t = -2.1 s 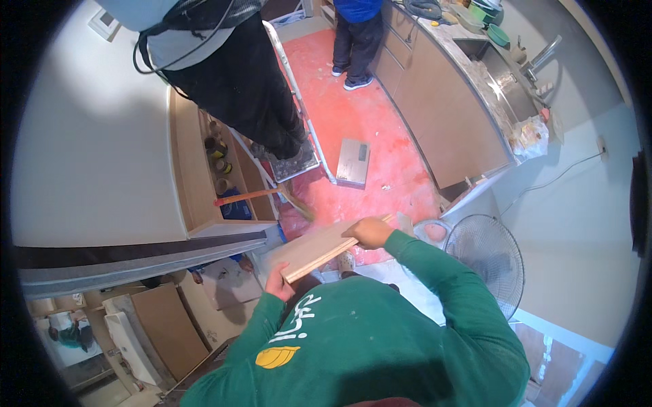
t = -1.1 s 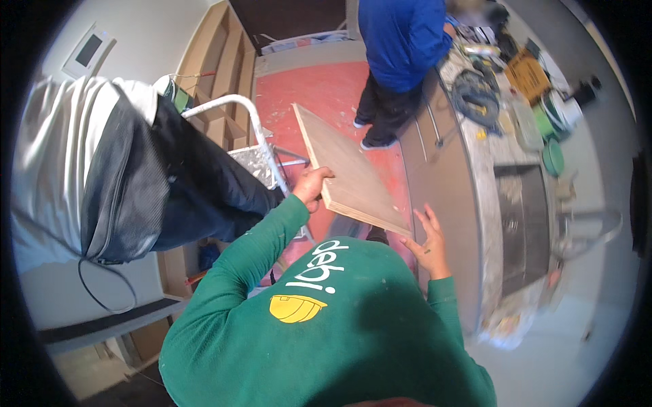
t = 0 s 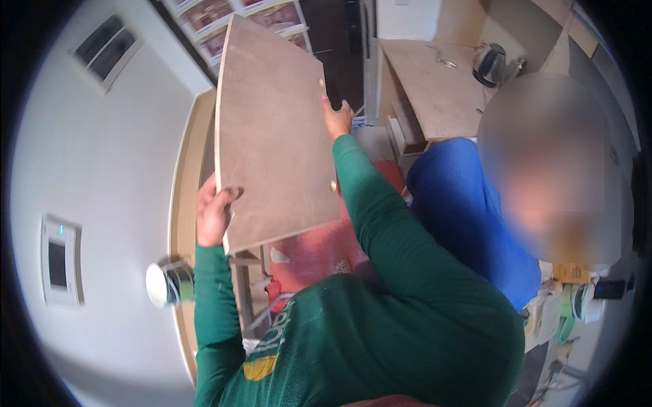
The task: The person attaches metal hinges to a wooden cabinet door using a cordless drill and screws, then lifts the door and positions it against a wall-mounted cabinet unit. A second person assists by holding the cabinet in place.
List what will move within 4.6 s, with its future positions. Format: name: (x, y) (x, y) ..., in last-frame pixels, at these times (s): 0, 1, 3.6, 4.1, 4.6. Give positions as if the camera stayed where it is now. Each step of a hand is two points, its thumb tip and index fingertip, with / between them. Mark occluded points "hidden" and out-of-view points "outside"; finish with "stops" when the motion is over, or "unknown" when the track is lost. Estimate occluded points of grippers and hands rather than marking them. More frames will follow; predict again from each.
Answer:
plywood cabinet door: (276, 137) (410, 74) (431, 91) stops
gray and yellow cordless drill: hidden hidden hidden (595, 185) (535, 260)
left hand: (234, 192)/(240, 170) (423, 26)/(419, 25) (391, 31)/(439, 15) (468, 102)/(548, 110) outside
right hand: (326, 96)/(346, 100) (407, 102)/(403, 103) unknown

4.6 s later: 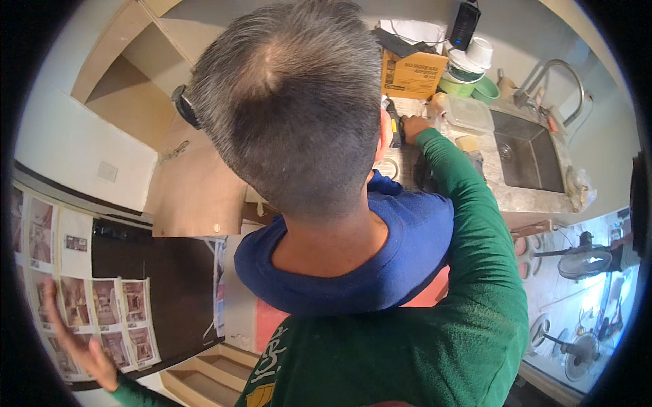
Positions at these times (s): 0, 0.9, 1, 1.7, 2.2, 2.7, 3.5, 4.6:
gray and yellow cordless drill: (395, 124) (441, 99) (457, 95) (157, 303) (178, 196) (182, 180) (187, 188) (217, 160)
metal cabinet hinge: (180, 149) (180, 149) (180, 149) (180, 149) (180, 149) (180, 149) (180, 149) (199, 206)
left hand: (90, 334)/(46, 290) (181, 333)/(169, 327) (187, 335)/(177, 330) (214, 290)/(212, 284) (213, 314)/(210, 309) (162, 225)/(169, 224) (186, 175)/(198, 177) (201, 206)/(206, 202)
right hand: (410, 133)/(405, 121) (440, 104)/(448, 108) (476, 110)/(483, 105) (220, 310)/(229, 276) (182, 214)/(184, 202) (183, 188)/(189, 185) (202, 192)/(211, 195) (227, 172)/(243, 173)

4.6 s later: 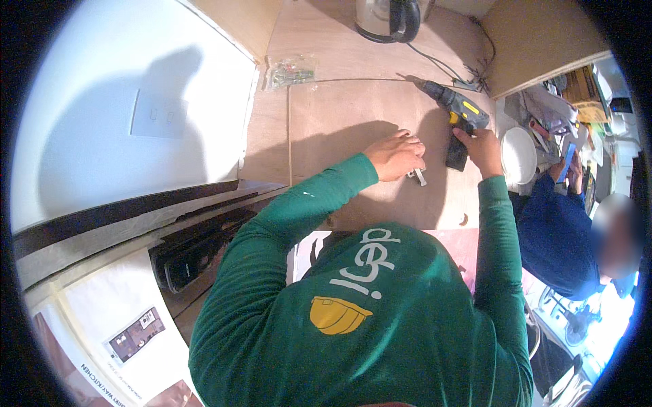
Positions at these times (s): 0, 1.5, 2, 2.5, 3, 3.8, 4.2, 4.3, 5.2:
metal cabinet hinge: (419, 175) (457, 227) stops
left hand: (408, 171)/(419, 167) (259, 30)/(261, 29) (413, 150)/(407, 161) (450, 207)/(435, 199) stops
right hand: (457, 131)/(470, 136) (452, 240)/(453, 235) (455, 220)/(445, 226) (453, 221)/(445, 227) (454, 223)/(447, 229) (456, 222)/(446, 228) (457, 222)/(446, 225) stops

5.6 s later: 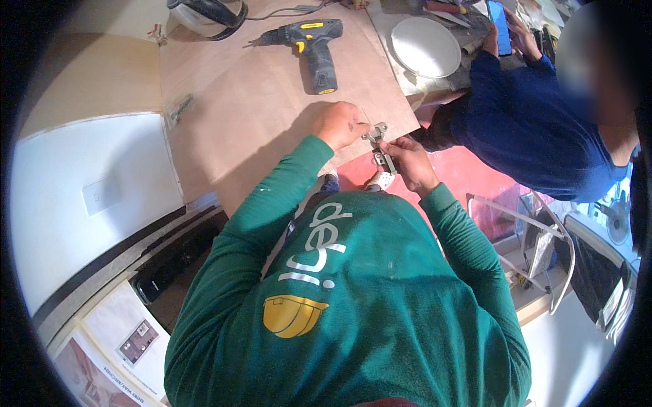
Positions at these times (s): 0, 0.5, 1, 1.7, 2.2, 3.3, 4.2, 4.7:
plywood cabinet door: (287, 104) (287, 104) (286, 104) (280, 101) (273, 98) stops
metal cabinet hinge: (380, 146) (381, 147) (384, 148) (364, 111) (361, 103) stops
left hand: (371, 130)/(352, 127) (372, 129)/(352, 127) (373, 132)/(354, 129) (351, 98)/(330, 101) (346, 89)/(327, 90) (346, 89)/(326, 90) (346, 90)/(327, 90) (339, 92)/(326, 90)
right hand: (381, 141)/(381, 147) (382, 140)/(381, 149) (406, 137)/(416, 112) (389, 95)/(390, 72) (367, 125)/(369, 94) (370, 125)/(369, 100) stops

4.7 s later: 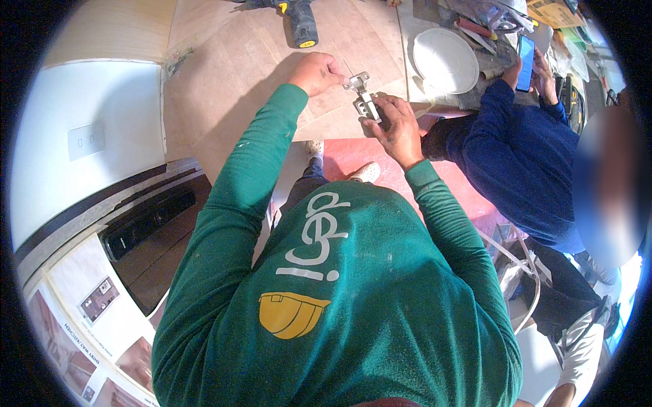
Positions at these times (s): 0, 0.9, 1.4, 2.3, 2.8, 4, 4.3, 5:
gray and yellow cordless drill: (295, 12) (296, 3) (301, 30) (427, 124) (436, 92) (407, 48) stops
small screw: hidden hidden hidden (327, 72) (352, 73) (369, 79) stops
left hand: (346, 81)/(333, 76) (261, 117)/(265, 105) (247, 81)/(255, 75) (320, 69)/(330, 69) (346, 72)/(352, 71) (368, 78)/(371, 78) stops
right hand: (368, 124)/(376, 98) (293, 21)/(328, 9) (304, 46)/(308, 51) (409, 145)/(423, 118) (423, 112)/(432, 100) (389, 65)/(404, 59) (390, 68)/(405, 62) (393, 70)/(406, 62)

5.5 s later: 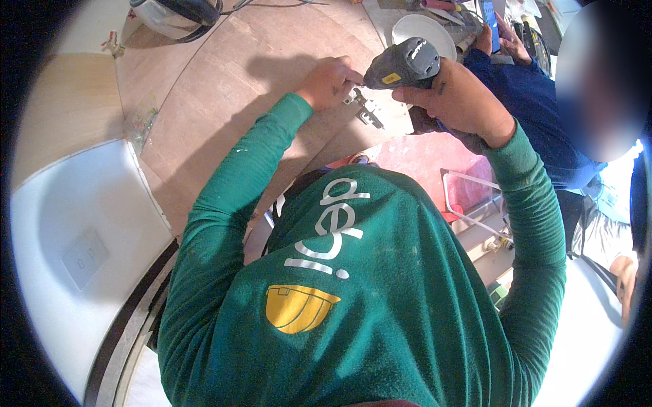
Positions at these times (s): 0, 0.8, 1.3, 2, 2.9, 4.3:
gray and yellow cordless drill: (410, 67) (420, 78) (420, 79) (417, 79) (415, 79) (399, 69)
left hand: (353, 81)/(361, 79) (442, 74)/(453, 67) unknown
right hand: (398, 94)/(400, 79) (405, 100)/(407, 93) (407, 103)/(408, 92) (403, 98)/(404, 87) (402, 99)/(405, 87) (401, 95)/(401, 77)

